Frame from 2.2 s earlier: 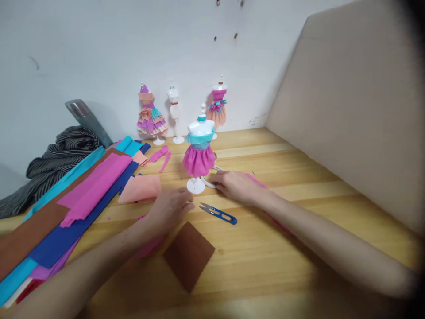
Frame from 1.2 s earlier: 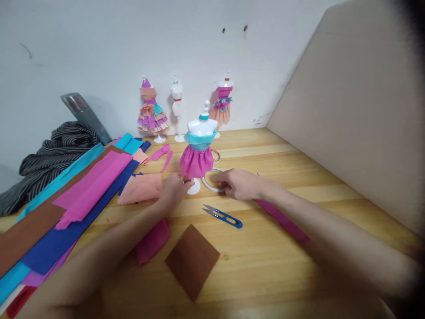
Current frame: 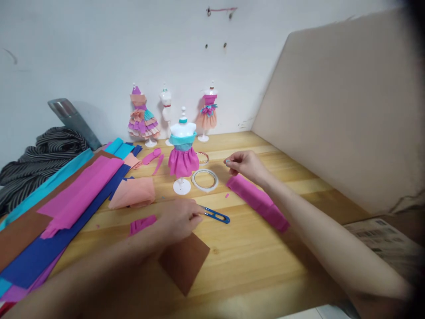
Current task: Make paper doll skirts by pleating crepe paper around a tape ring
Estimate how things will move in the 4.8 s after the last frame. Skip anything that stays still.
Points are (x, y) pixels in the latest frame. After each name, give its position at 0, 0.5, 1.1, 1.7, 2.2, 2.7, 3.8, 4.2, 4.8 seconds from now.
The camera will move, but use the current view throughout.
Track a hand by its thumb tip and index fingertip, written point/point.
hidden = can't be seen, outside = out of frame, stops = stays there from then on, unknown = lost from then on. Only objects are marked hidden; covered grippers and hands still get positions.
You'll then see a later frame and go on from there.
magenta crepe paper strip: (258, 201) (258, 201) (258, 201) (256, 219) (218, 231) (203, 215) (194, 203) stops
left hand: (198, 217)/(198, 224) (211, 215)/(211, 219) (189, 210)/(194, 214) unknown
right hand: (226, 164)/(225, 166) (220, 158)/(230, 170) (219, 159)/(219, 156) (243, 192)/(240, 196) (208, 202)/(215, 207) (199, 192)/(211, 195) (207, 182)/(209, 185) (208, 183)/(210, 184) (202, 184)/(207, 189)

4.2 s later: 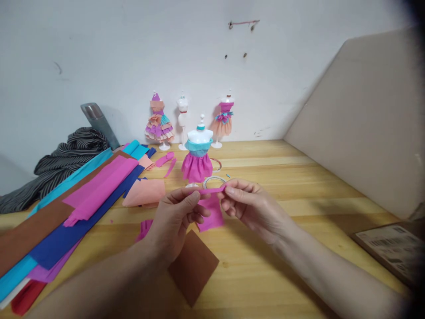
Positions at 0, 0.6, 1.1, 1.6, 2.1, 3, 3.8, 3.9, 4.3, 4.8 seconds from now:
magenta crepe paper strip: (210, 208) (209, 209) (209, 208) (209, 209) (210, 209) (210, 211) (147, 167) (149, 163) (157, 180) (157, 180)
left hand: (206, 194)/(203, 193) (205, 195)/(196, 197) (204, 195)/(196, 197) (202, 194)/(195, 196) (201, 195)/(195, 193) (200, 196)/(196, 199) (149, 163)/(150, 166) (147, 173)/(152, 168) (144, 196)/(146, 187) (150, 238)/(159, 242)
right hand: (224, 189)/(225, 191) (216, 190)/(221, 196) (216, 190)/(221, 194) (214, 191)/(220, 196) (215, 193)/(220, 190) (217, 191)/(220, 197) (208, 248)/(205, 255) (197, 260)/(187, 253) (197, 270)/(189, 261) (206, 246)/(202, 255)

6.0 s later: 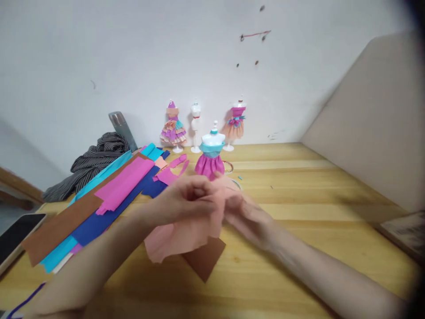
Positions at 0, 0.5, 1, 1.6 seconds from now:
peach crepe paper strip: (193, 226) (241, 225) (250, 228) (280, 250)
left hand: (218, 206)/(205, 203) (244, 236)/(238, 232) (234, 255)/(229, 255) outside
right hand: (239, 203)/(214, 179) (266, 174)/(262, 166) (271, 171)/(270, 166) (265, 173)/(268, 172)

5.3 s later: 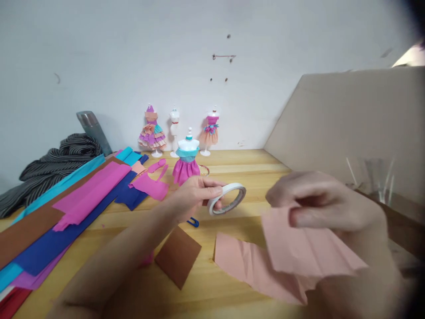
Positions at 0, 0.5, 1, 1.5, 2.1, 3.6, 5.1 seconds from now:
white tape roll: (227, 199) (226, 227) (234, 215) (232, 214) (229, 193) (212, 173) (211, 172)
peach crepe paper strip: hidden (269, 231) (270, 231) (282, 226) (264, 236) (249, 235) (249, 235)
left hand: (228, 191)/(232, 191) (239, 205)/(230, 215) (234, 212)/(225, 217) (215, 200)/(211, 203) (218, 190)/(216, 198) (192, 167)/(199, 176) (195, 166)/(199, 177)

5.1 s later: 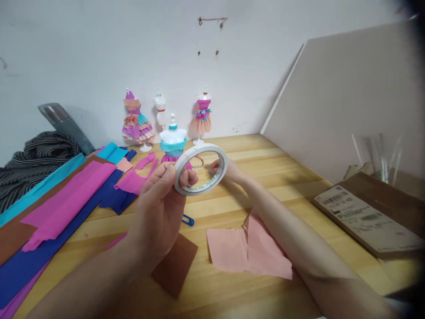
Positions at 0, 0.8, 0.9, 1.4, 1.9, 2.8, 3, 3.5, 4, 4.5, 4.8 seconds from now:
white tape roll: (201, 169) (209, 187) (211, 186) (234, 168) (227, 165) (231, 162) (227, 162) (215, 166) (213, 169) (202, 187) (216, 182)
left hand: (178, 166)/(183, 182) (210, 177)/(209, 189) (212, 177)/(212, 188) (203, 181)/(214, 172) (190, 170)/(201, 177) (199, 189)/(212, 191) (208, 198)/(228, 189) (177, 177)/(197, 169) (175, 177)/(184, 187) (181, 200)/(180, 218) (199, 199)/(194, 215)
right hand: (207, 174)/(209, 173) (222, 147)/(197, 155) (228, 145)/(199, 153) (266, 123)/(229, 138) (244, 141)/(228, 146) (241, 141)/(234, 147) (236, 141)/(235, 151) (227, 145)/(223, 153) (223, 146)/(219, 154) (205, 157)/(199, 169) (218, 146)/(203, 157)

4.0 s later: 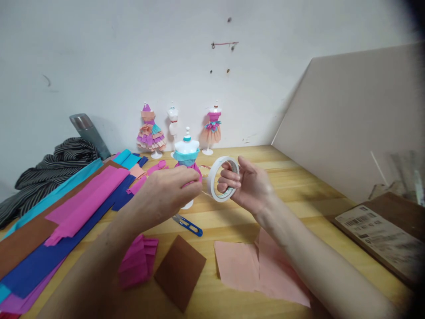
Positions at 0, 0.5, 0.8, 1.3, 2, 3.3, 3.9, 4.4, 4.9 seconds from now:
white tape roll: (224, 179) (214, 196) (227, 192) (254, 219) (219, 222) (210, 220) (205, 221) (217, 213) (210, 219)
peach crepe paper strip: (260, 268) (260, 268) (260, 268) (260, 268) (258, 267) hidden (310, 273) (252, 313) (272, 275)
left hand: (188, 185)/(196, 195) (193, 208)/(192, 225) (210, 208)/(205, 224) (239, 233)/(233, 238) (211, 234)/(202, 236) (206, 232)/(197, 237) (202, 228)/(199, 231) (206, 238)/(198, 234) (204, 227)/(196, 230)
right hand: (235, 157)/(230, 165) (217, 167)/(211, 178) (230, 157)/(214, 167) (269, 160)/(268, 163) (295, 281)/(297, 297) unknown

